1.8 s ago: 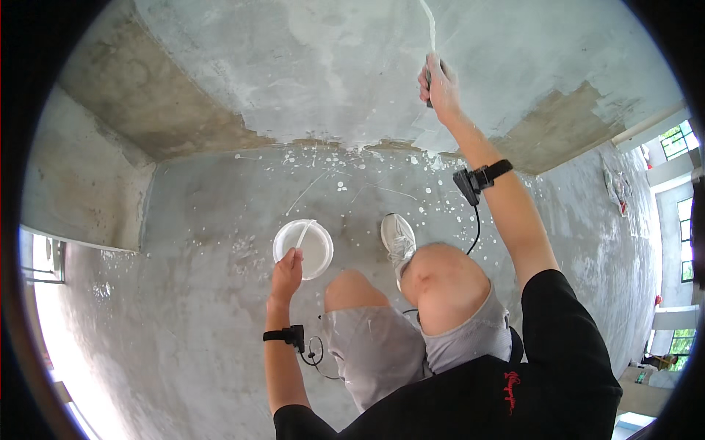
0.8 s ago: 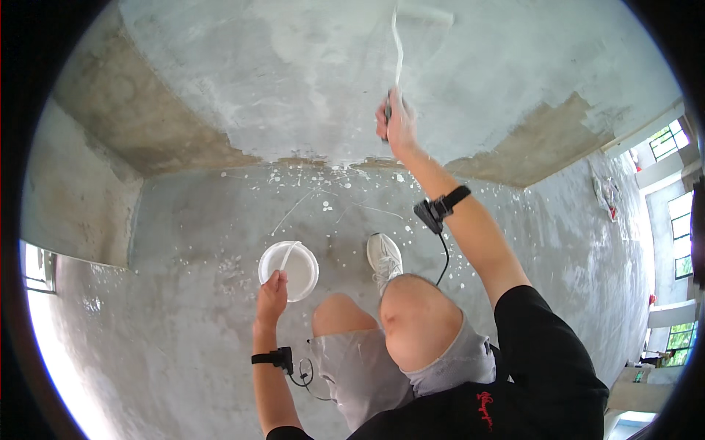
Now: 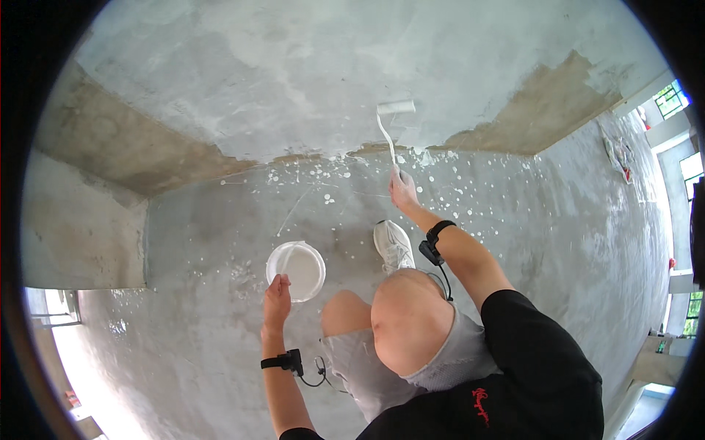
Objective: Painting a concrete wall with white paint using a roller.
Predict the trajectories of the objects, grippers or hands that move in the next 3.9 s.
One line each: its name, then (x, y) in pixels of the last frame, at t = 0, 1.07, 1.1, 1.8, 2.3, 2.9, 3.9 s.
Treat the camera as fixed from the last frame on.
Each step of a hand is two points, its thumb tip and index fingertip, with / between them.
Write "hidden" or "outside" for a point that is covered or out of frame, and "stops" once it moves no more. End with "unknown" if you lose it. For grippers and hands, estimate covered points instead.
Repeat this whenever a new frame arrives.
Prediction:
small white paint roller with black handle: (390, 142) (392, 164) (395, 163) (452, 108) (484, 57) (439, 11) outside
right hand: (395, 164)/(393, 182) (395, 176)/(393, 194) (396, 176)/(394, 193) (464, 126)/(460, 147) (495, 89)/(488, 115) (446, 51)/(435, 70) (445, 25)/(431, 47)

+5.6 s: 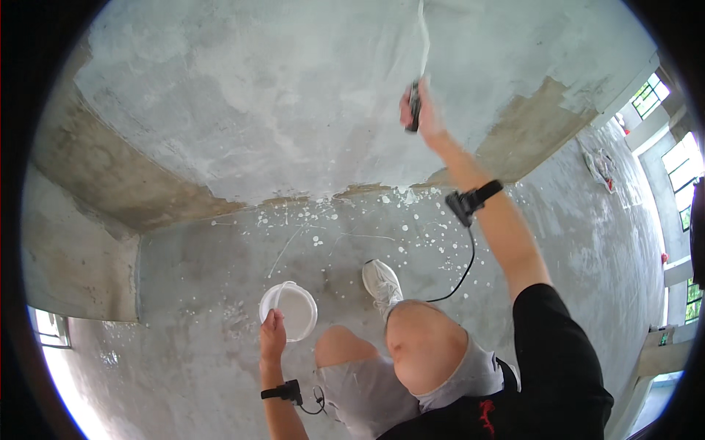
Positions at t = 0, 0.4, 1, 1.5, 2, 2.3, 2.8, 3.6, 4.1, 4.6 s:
small white paint roller with black handle: (426, 44) (433, 65) (409, 172) (447, 31) (424, 145) (417, 168) (464, 57) (415, 181) (514, 210) (596, 239)
left hand: (277, 314)/(281, 318) (276, 316)/(279, 318) (274, 315)/(278, 320) (280, 316)/(282, 320) (278, 315)/(280, 320) (277, 314)/(280, 319) (282, 314)/(284, 318) (277, 316)/(280, 321) (282, 312)/(284, 316) (293, 289)/(287, 295)
right hand: (422, 85)/(406, 104) (436, 96)/(422, 120) (415, 195)/(409, 212) (453, 58)/(437, 82) (428, 169)/(421, 191) (424, 190)/(418, 212) (471, 39)/(455, 61) (421, 200)/(416, 218) (516, 234)/(513, 247) (592, 263)/(584, 277)

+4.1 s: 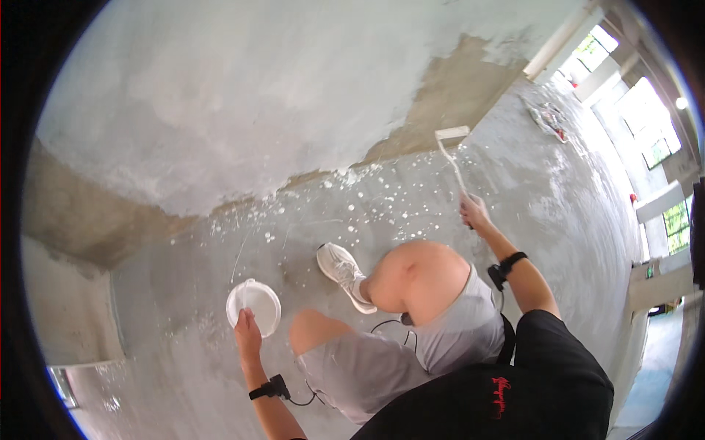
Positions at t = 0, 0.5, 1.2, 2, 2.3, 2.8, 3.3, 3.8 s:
small white paint roller with black handle: (455, 167) (548, 180) (489, 137) (430, 82) (422, 122) (450, 27) (426, 65) (416, 121)
white plastic paint bucket: (253, 309) (263, 307) (311, 246) (353, 250) (353, 249) (357, 241) stops
left hand: (248, 311)/(251, 315) (254, 286)/(251, 293) (299, 231)/(289, 243) (353, 230)/(341, 239) (353, 228)/(342, 236) (358, 221)/(346, 228) stops
right hand: (462, 190)/(462, 204) (548, 204)/(543, 220) (500, 162)/(496, 171) (436, 105)/(429, 120) (429, 139)/(425, 154) (452, 51)/(440, 68) (430, 88)/(421, 108) (424, 137)/(418, 158)

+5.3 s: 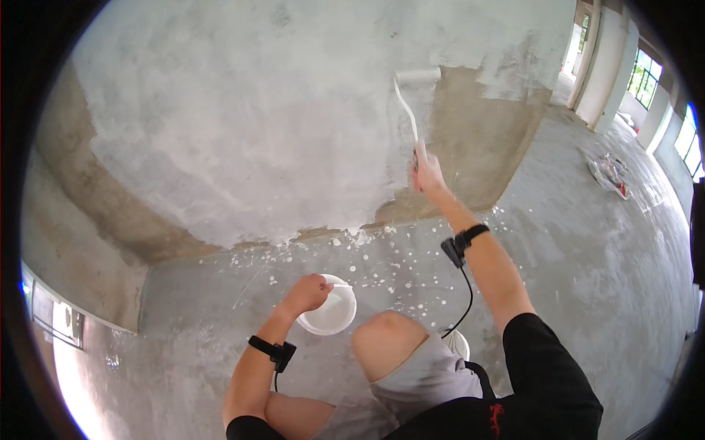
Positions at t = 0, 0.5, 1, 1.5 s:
small white paint roller with black handle: (412, 117) (407, 126) (413, 192) (428, 69)
right hand: (420, 142)/(415, 168) (415, 151)/(410, 178) (421, 211)/(416, 232) (439, 96)/(430, 127)

